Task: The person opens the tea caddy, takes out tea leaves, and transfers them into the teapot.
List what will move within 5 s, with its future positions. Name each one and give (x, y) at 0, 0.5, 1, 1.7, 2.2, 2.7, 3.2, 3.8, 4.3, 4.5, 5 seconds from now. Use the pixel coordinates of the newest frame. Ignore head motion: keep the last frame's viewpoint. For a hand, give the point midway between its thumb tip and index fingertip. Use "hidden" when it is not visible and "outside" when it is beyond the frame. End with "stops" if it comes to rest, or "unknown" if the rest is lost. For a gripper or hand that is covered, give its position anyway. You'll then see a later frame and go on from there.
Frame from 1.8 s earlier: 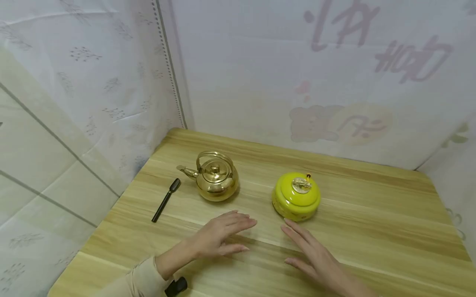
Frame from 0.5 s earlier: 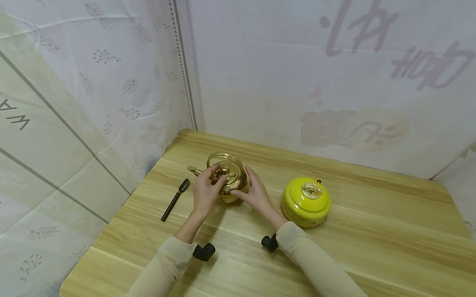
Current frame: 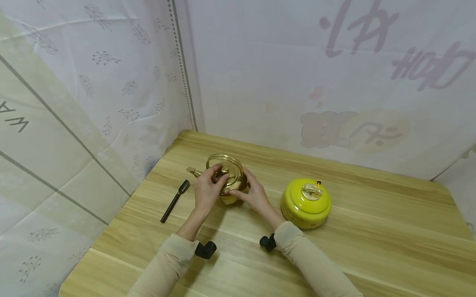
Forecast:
gold teapot lid: (228, 173) (228, 173) (227, 173) (217, 206) (218, 225) (217, 227) stops
left hand: (219, 171) (219, 170) (218, 169) (208, 204) (210, 222) (209, 226) (209, 228) (210, 229) (210, 225) (215, 221) (237, 214)
right hand: (231, 179) (230, 179) (230, 179) (230, 179) (230, 180) (230, 180) (230, 179) (230, 179) (233, 181) (237, 183) (274, 191)

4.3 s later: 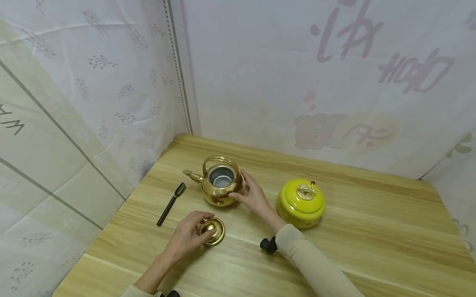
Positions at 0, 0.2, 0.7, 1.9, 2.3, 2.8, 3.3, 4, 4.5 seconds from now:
yellow tea caddy lid with tassel: (303, 196) (303, 196) (303, 196) (303, 196) (303, 196) (304, 195) (304, 196) (305, 194) (286, 182)
left hand: (207, 226) (212, 222) (234, 214) (288, 194) (296, 191) (301, 190) (302, 191) (302, 186) (277, 175)
right hand: (229, 182) (234, 184) (270, 192) (314, 205) stops

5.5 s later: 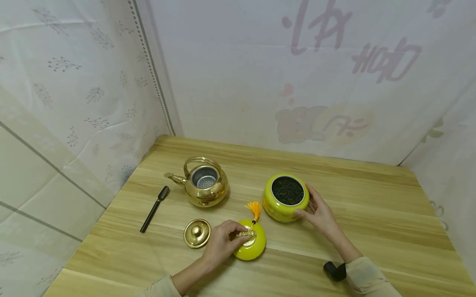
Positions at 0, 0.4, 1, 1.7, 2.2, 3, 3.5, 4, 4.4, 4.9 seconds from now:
black tea scoop: (155, 209) (155, 209) (155, 209) (155, 209) (154, 208) (143, 200) (150, 182) (191, 179) (236, 192) (258, 196)
left hand: (243, 238) (243, 243) (237, 237) (150, 209) (143, 219) (132, 211) (139, 193) (177, 191) (220, 201) (243, 201)

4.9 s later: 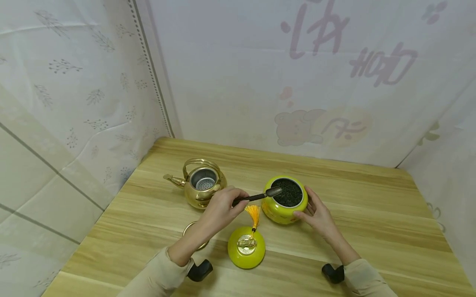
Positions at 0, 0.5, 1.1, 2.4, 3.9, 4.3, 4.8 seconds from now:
black tea scoop: (257, 197) (263, 194) (265, 192) (270, 192) (273, 193) stops
left hand: (242, 203) (251, 197) (254, 193) (266, 194) (271, 196) stops

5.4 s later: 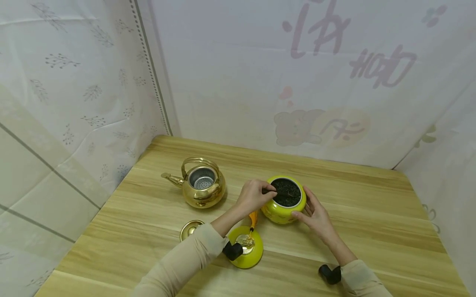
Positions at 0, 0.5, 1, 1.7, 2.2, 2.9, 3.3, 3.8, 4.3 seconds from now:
black tea scoop: (272, 192) (271, 194) (273, 196) (271, 194) (267, 193) (253, 189) (231, 188) (199, 192) (183, 194)
scoopful of dark tea leaves: hidden hidden (291, 194) (289, 191) (287, 188) (277, 181) (255, 178) (224, 178) (206, 180)
left hand: (271, 193) (269, 196) (268, 196) (263, 196) (258, 196) (242, 193) (218, 194) (185, 198) (168, 200)
right hand: (294, 200) (293, 200) (294, 200) (294, 200) (294, 200) (294, 195) (283, 188) (248, 187) (223, 184)

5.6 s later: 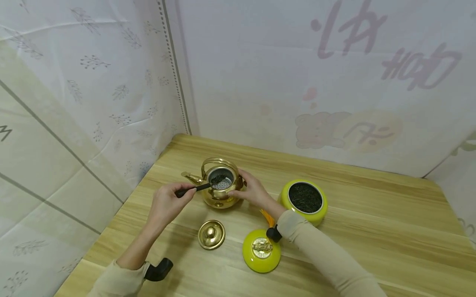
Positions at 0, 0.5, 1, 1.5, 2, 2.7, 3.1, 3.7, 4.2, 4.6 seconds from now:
black tea scoop: (201, 187) (203, 184) (204, 182) (202, 181) (199, 184) (225, 190) (253, 192) (278, 193) (282, 193) (283, 190)
left hand: (188, 191) (191, 184) (192, 180) (189, 177) (185, 182) (210, 187) (240, 188) (266, 188) (272, 188) (275, 185)
right hand: (225, 181) (224, 181) (224, 181) (224, 181) (231, 181) (271, 195) (315, 198) (313, 204) stops

